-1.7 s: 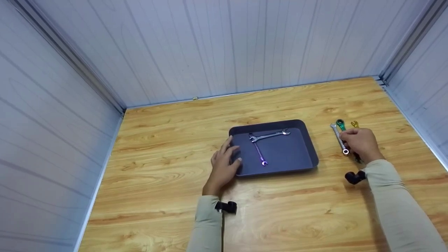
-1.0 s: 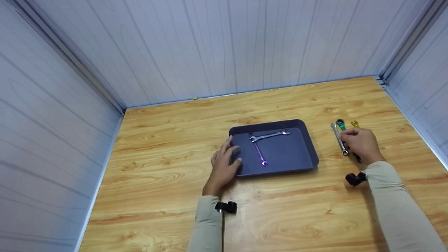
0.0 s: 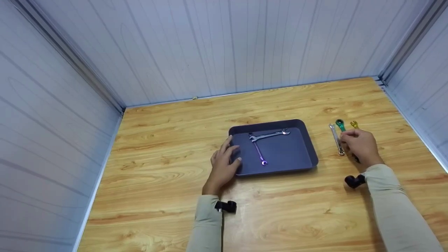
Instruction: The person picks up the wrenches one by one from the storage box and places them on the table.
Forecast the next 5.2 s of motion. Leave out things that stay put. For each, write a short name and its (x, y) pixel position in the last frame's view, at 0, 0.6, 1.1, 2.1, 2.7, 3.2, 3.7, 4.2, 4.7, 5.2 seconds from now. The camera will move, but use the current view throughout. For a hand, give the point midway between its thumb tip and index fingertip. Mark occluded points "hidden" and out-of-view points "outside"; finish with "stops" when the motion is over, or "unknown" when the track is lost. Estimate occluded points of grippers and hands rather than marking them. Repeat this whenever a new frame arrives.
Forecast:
right hand: (338, 133) (337, 134) (340, 133) (327, 125) (314, 122) (305, 122) (296, 121) (286, 124) (281, 125) (279, 127)

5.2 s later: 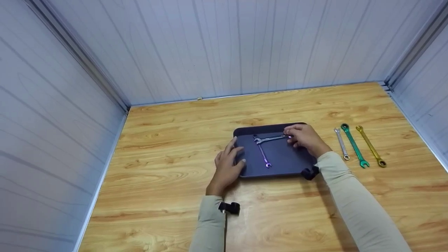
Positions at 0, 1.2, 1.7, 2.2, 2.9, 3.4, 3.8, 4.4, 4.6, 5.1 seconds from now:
large silver open-ended wrench: (274, 139) (275, 149) (273, 150) (271, 151) (271, 151) (271, 152) (270, 152) (271, 152) (272, 153) (276, 152)
right hand: (284, 129) (281, 141) (276, 142) (272, 144) (268, 149) stops

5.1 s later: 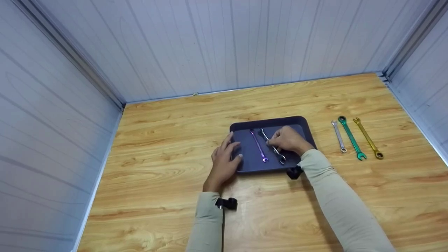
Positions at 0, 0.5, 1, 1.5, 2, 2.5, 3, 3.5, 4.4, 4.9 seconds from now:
large silver open-ended wrench: (272, 146) (273, 144) (273, 142) (275, 141) (276, 139) (276, 138) (276, 138) (277, 137) stops
right hand: (268, 144) (270, 142) (273, 140) (274, 138) (275, 135) (274, 133) (273, 132) stops

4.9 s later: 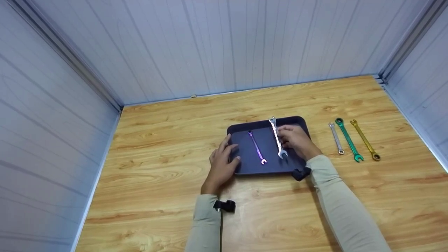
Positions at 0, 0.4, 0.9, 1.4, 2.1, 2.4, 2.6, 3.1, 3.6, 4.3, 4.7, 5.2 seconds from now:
large silver open-ended wrench: (277, 137) (277, 137) (277, 136) (277, 136) (283, 133) (288, 132) (292, 132) (295, 133) (304, 130) (317, 133) (322, 136) (327, 138)
right hand: (274, 132) (273, 132) (273, 130) (274, 130) (280, 127) (284, 126) (287, 126) (292, 125) (301, 123) (313, 126) (320, 129) (325, 131)

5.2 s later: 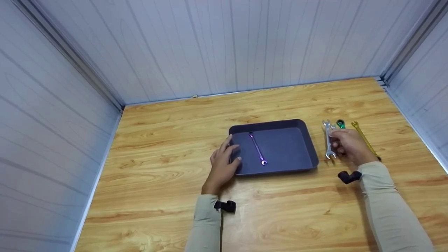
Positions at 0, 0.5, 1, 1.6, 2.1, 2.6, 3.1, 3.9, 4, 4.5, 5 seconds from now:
right hand: (326, 133) (327, 134) (326, 134) (330, 133) (329, 134) (328, 135) (328, 135) (327, 135) (328, 136) (327, 132) (319, 124)

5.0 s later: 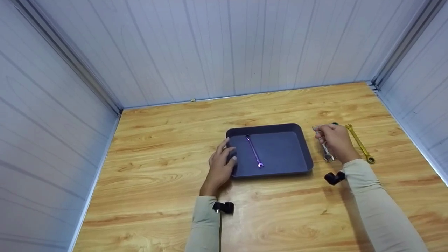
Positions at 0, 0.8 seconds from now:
right hand: (314, 126) (287, 129)

